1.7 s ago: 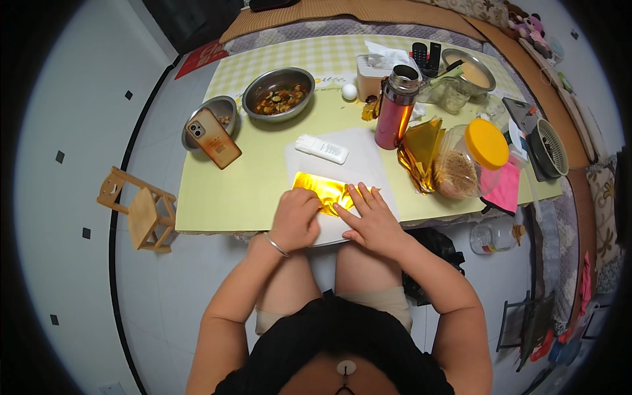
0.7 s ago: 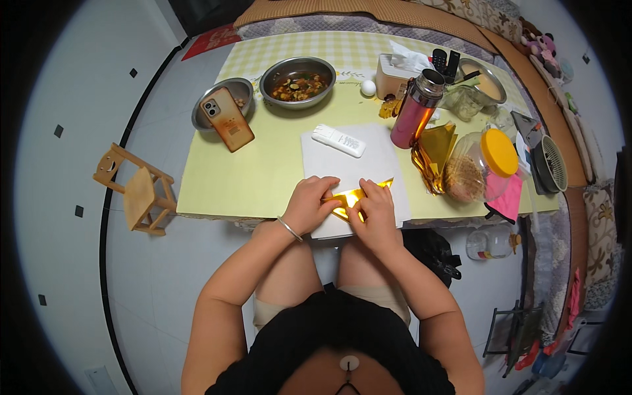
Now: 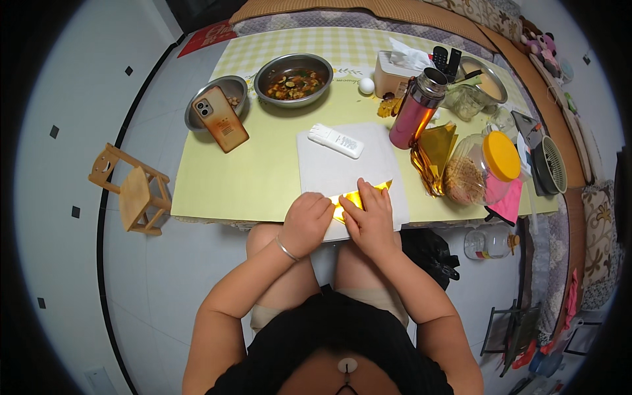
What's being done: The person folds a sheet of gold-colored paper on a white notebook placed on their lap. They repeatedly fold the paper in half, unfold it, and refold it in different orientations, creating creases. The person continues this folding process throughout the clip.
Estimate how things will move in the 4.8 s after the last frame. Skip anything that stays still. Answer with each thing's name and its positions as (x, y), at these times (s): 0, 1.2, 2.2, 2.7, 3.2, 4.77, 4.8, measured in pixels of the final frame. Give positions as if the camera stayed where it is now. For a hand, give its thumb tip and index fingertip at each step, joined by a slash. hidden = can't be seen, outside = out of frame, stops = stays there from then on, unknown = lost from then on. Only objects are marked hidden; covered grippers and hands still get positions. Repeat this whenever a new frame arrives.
gold foil paper sheet: (346, 202) (356, 208) (352, 210) (355, 214) (356, 211) (355, 193) (355, 192)
left hand: (330, 214)/(335, 201) (345, 221)/(345, 202) (335, 202)/(329, 166) (334, 220)/(342, 196) (325, 224)/(324, 199) (302, 196)/(305, 193) (301, 195)/(304, 193)
right hand: (346, 215)/(343, 199) (360, 225)/(364, 197) (372, 197)/(364, 165) (368, 219)/(363, 194) (377, 221)/(382, 189) (395, 206)/(391, 202) (395, 206)/(391, 202)

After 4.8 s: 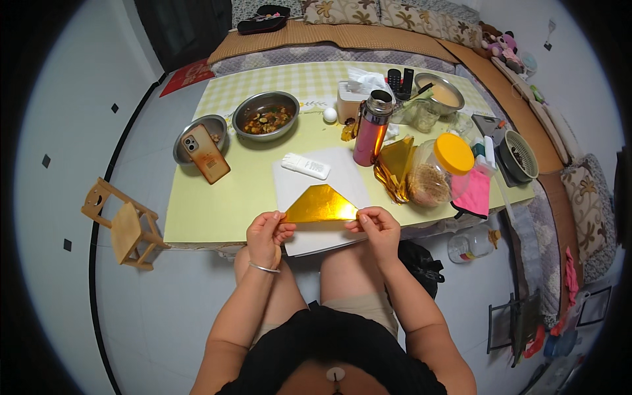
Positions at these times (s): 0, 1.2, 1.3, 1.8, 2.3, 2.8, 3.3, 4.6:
gold foil paper sheet: (322, 205) (344, 213) (348, 195) (394, 159) stops
gold foil paper sheet: hidden hidden hidden hidden (321, 203) (322, 207) (324, 216) (320, 200)
left hand: (278, 215)/(281, 214) (312, 235)/(310, 234) (323, 225)/(320, 223) (388, 175)/(387, 179) (319, 238)/(313, 227) (302, 251)/(303, 242) (293, 227)/(291, 222) (288, 211)/(281, 207)
right hand: (362, 215)/(358, 212) (384, 209)/(379, 205) (404, 200)/(398, 192) (403, 225)/(398, 220) (353, 245)/(347, 226) (355, 234)/(354, 227) (356, 211)/(355, 204) (333, 161)/(339, 154)

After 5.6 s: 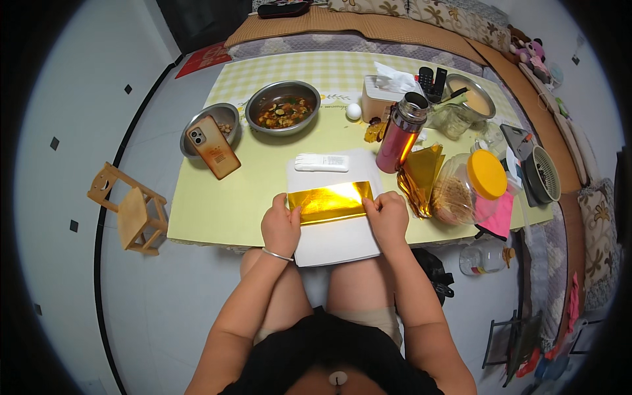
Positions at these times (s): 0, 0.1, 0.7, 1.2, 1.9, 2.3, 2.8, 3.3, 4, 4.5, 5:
gold foil paper sheet: (331, 201) (330, 201) (331, 200) (332, 198) (327, 203) (328, 203) (331, 206) (334, 216) (338, 216) (330, 220) (341, 216)
left hand: (296, 208)/(285, 196) (296, 208)/(286, 196) (322, 232)/(324, 208) (336, 257)/(336, 217) (293, 199)/(285, 191) (288, 196)/(288, 195) (291, 202)/(291, 205) (299, 222)/(288, 226) (314, 230)/(333, 218) (281, 245)/(298, 225) (325, 227)/(321, 226)
right hand: (365, 203)/(377, 212) (365, 203)/(377, 211) (364, 202)/(376, 210) (339, 238)/(341, 204) (363, 200)/(363, 188) (364, 193)/(364, 188) (369, 191)/(369, 197) (372, 208)/(375, 214) (354, 223)/(358, 200) (362, 234)/(361, 213) (361, 223)/(362, 217)

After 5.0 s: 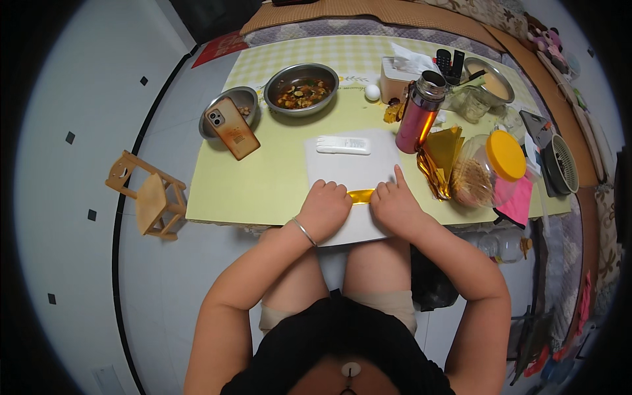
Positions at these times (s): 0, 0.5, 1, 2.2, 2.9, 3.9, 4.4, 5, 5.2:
gold foil paper sheet: (359, 197) (358, 197) (359, 200) (363, 199) (359, 201) (329, 200) (340, 179) stops
gold foil paper sheet: hidden hidden hidden hidden hidden (360, 197) (362, 201) (354, 204) (353, 211)
left hand: (343, 207)/(339, 206) (347, 207)/(340, 207) (330, 213)/(329, 202) (356, 207)/(354, 203) (360, 214)/(361, 198) (355, 222)/(343, 205) (342, 209)/(345, 200) (334, 249)/(340, 237) (330, 236)/(331, 231)
right hand: (380, 204)/(381, 198) (372, 204)/(372, 196) (381, 219)/(380, 192) (400, 208)/(390, 187) (389, 204)/(389, 196) (382, 232)/(388, 210) (382, 248)/(377, 216) (368, 249)/(364, 229) (376, 237)/(376, 229)

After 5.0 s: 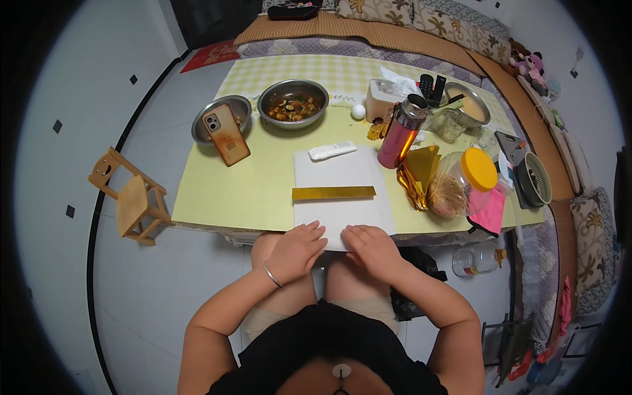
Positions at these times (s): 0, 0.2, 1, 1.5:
left hand: (319, 254)/(325, 243) (316, 241)/(317, 236) (306, 206)/(303, 202) (347, 242)/(337, 203)
right hand: (351, 255)/(348, 236) (360, 243)/(359, 236) (358, 198)/(367, 200) (359, 195)/(367, 197)

